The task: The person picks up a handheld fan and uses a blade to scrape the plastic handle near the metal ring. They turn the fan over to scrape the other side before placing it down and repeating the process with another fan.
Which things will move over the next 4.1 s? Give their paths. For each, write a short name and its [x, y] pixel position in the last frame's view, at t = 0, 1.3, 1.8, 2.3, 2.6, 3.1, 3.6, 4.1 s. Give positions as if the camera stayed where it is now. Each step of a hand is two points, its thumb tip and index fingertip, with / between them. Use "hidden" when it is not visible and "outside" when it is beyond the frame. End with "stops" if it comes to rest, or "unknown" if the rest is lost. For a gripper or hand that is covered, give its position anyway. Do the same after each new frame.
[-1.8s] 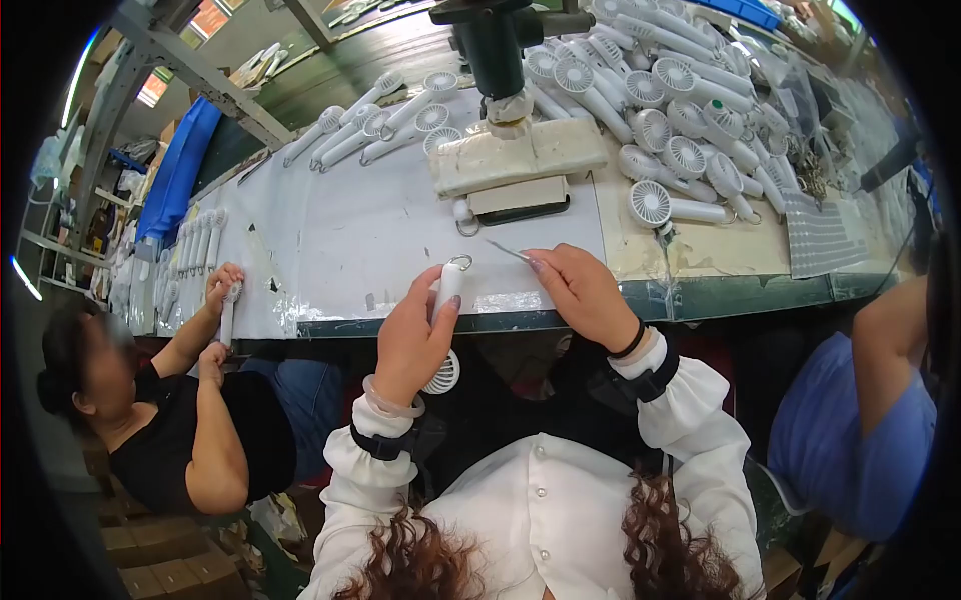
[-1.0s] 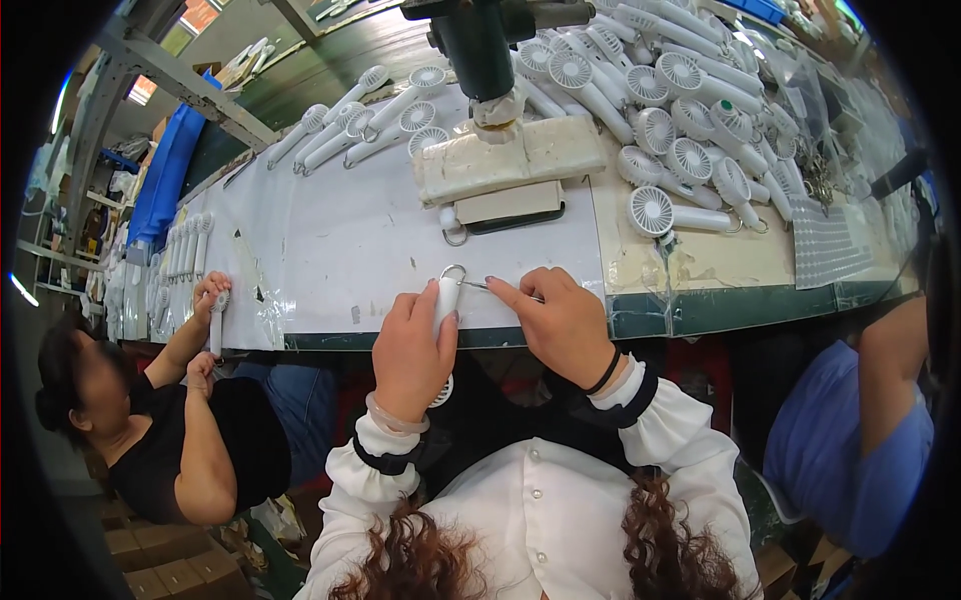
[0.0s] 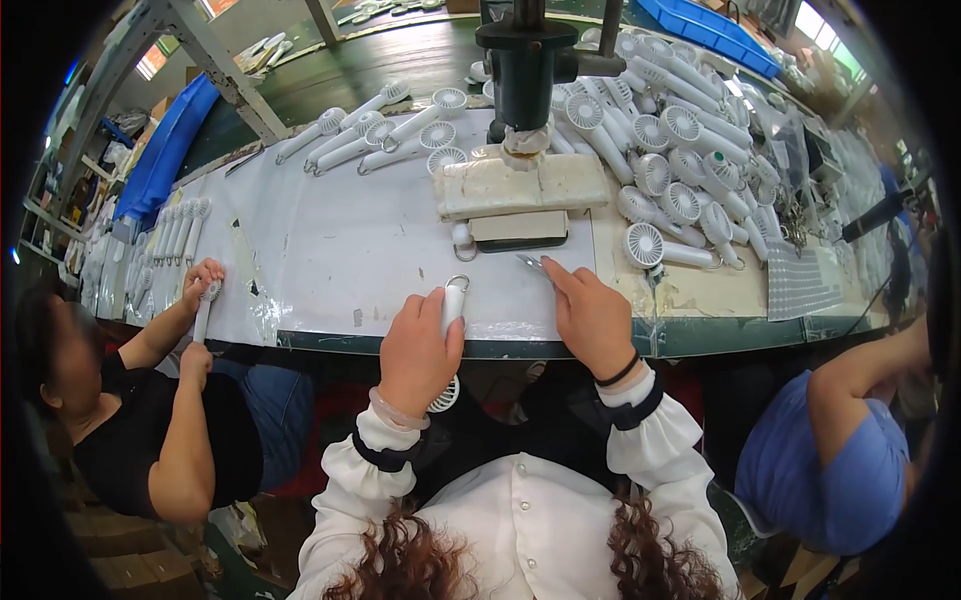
slim metal blade knife: [544, 268] [507, 305] [506, 306] [507, 306] [506, 306] [507, 305] [506, 309] [513, 296]
right hand: [565, 289]/[546, 257] [530, 323]/[500, 296] [527, 321]/[499, 295] [524, 326]/[499, 297] [525, 327]/[499, 296] [529, 323]/[500, 295] [525, 327]/[496, 301] [534, 308]/[517, 286]

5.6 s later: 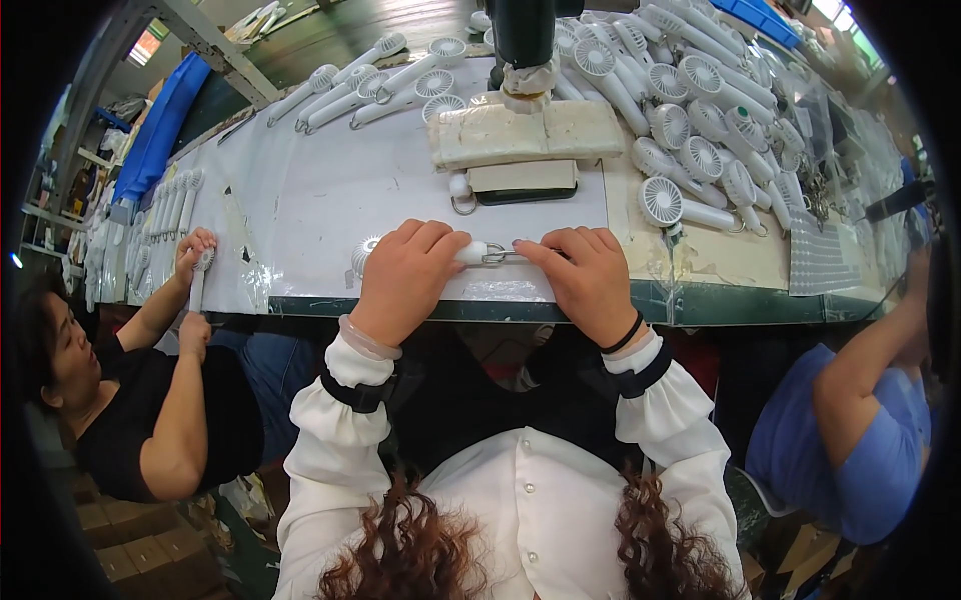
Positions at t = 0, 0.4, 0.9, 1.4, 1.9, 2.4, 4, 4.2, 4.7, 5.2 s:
white handheld fan with metal ring: [431, 256] [429, 255] [429, 258] [431, 257] [430, 263] [457, 306] [446, 301] stops
slim metal blade knife: [532, 253] [529, 252] [530, 255] [529, 258] [540, 239] [523, 259] [511, 260] [505, 266] stops
left hand: [455, 266]/[464, 239] [456, 265]/[463, 240] [455, 266]/[464, 241] [454, 267]/[462, 243] [452, 272]/[454, 243] [483, 298]/[470, 272] [459, 299]/[442, 274] stops
right hand: [549, 263]/[523, 245] [550, 264]/[523, 245] [548, 266]/[522, 248] [548, 269]/[520, 252] [557, 251]/[544, 230] [504, 273]/[499, 253] [526, 271]/[514, 252] [526, 279]/[507, 255] [525, 285]/[501, 256] [530, 286]/[506, 255]

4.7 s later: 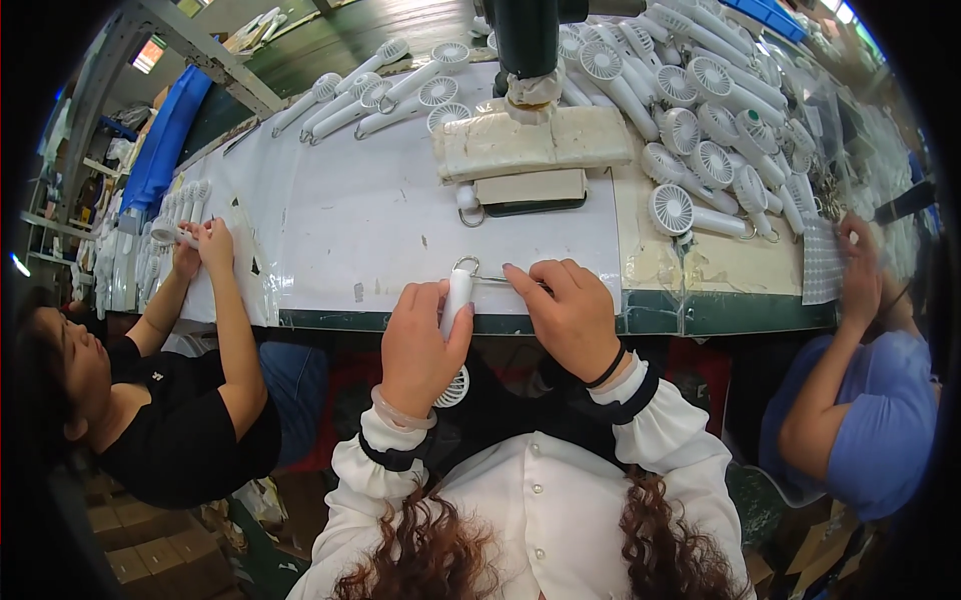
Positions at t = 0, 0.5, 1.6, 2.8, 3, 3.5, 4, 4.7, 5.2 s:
white handheld fan with metal ring: [452, 315] [452, 313] [453, 315] [453, 315] [453, 315] [431, 311] [422, 310] [425, 311] [452, 330]
slim metal blade knife: [514, 282] [516, 279] [515, 286] [514, 284] [514, 287] [514, 282] [508, 271] [541, 257] [507, 241]
right hand: [535, 296]/[510, 269] [540, 297]/[515, 267] [538, 301]/[511, 272] [532, 301]/[515, 274] [530, 302]/[513, 276] [541, 294]/[515, 272] [524, 276]/[502, 266] [522, 271]/[514, 258] [483, 265]/[479, 261]

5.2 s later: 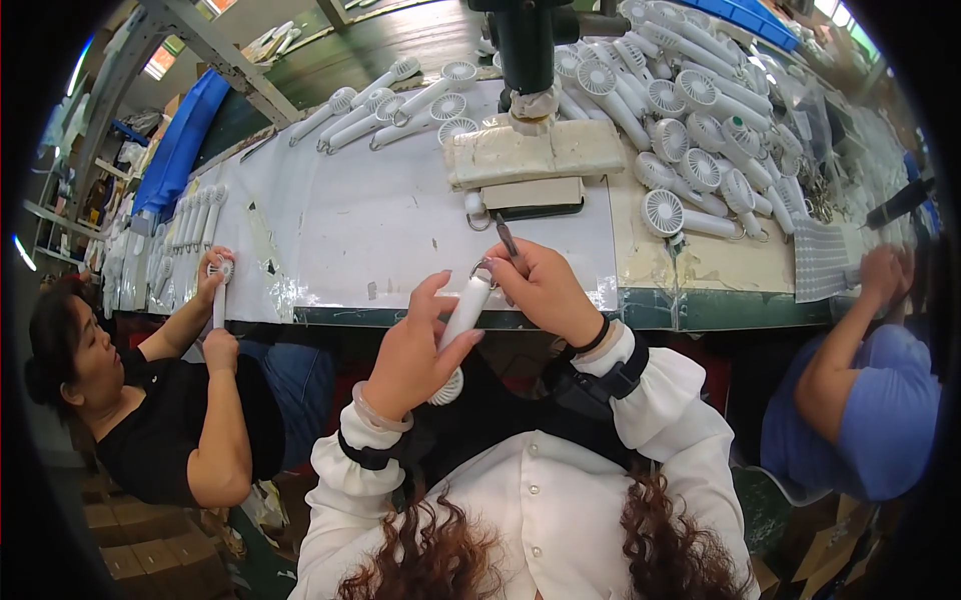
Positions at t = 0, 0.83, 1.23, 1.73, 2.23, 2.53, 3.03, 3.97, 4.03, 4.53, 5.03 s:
white handheld fan with metal ring: [458, 327] [447, 233] [444, 253] [442, 252] [466, 230] [454, 237] [449, 239] [456, 238] [457, 240] [458, 247] [469, 336]
slim metal blade knife: [509, 244] [531, 215] [559, 222] [555, 227] [558, 224] [555, 221] [554, 224] [554, 223] [554, 223] [554, 222] [517, 238]
left hand: [458, 333]/[456, 287] [454, 251]/[443, 227] [461, 267]/[444, 243] [460, 263]/[450, 246] [479, 246]/[466, 224] [477, 251]/[468, 234] [466, 251]/[466, 236] [481, 252]/[476, 243] [481, 253]/[477, 242] [482, 269]/[470, 240] [491, 329]/[488, 309]
right hand: [487, 266]/[483, 264] [506, 237]/[498, 231] [536, 243]/[524, 235] stops

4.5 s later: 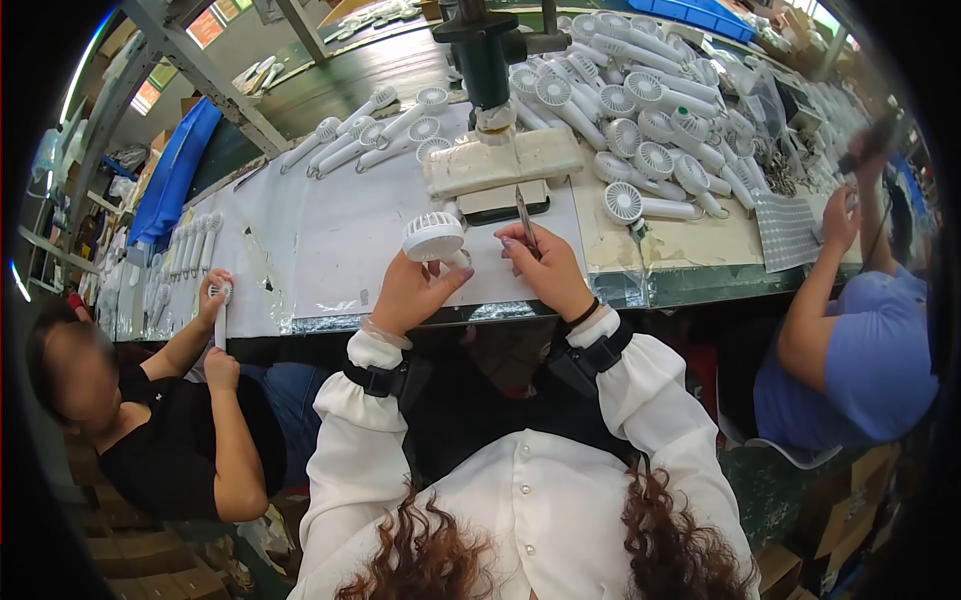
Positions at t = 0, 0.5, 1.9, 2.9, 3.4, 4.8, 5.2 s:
white handheld fan with metal ring: [441, 252] [456, 330] [448, 332] [452, 341] [467, 349] stops
slim metal blade knife: [527, 223] [494, 240] [521, 284] [465, 276] [468, 285] [495, 297] [495, 301]
left hand: [465, 270]/[452, 246] [477, 323]/[472, 303] [449, 349]/[455, 304] [465, 357]/[443, 321] [453, 339]/[460, 330] [461, 351]/[454, 321] [463, 351]/[457, 324]
right hand: [506, 244]/[496, 236] [487, 253]/[482, 251] [545, 288]/[521, 272] [462, 305]/[461, 277] [471, 301]/[466, 277] [508, 300]/[488, 285] [505, 306]/[487, 292]

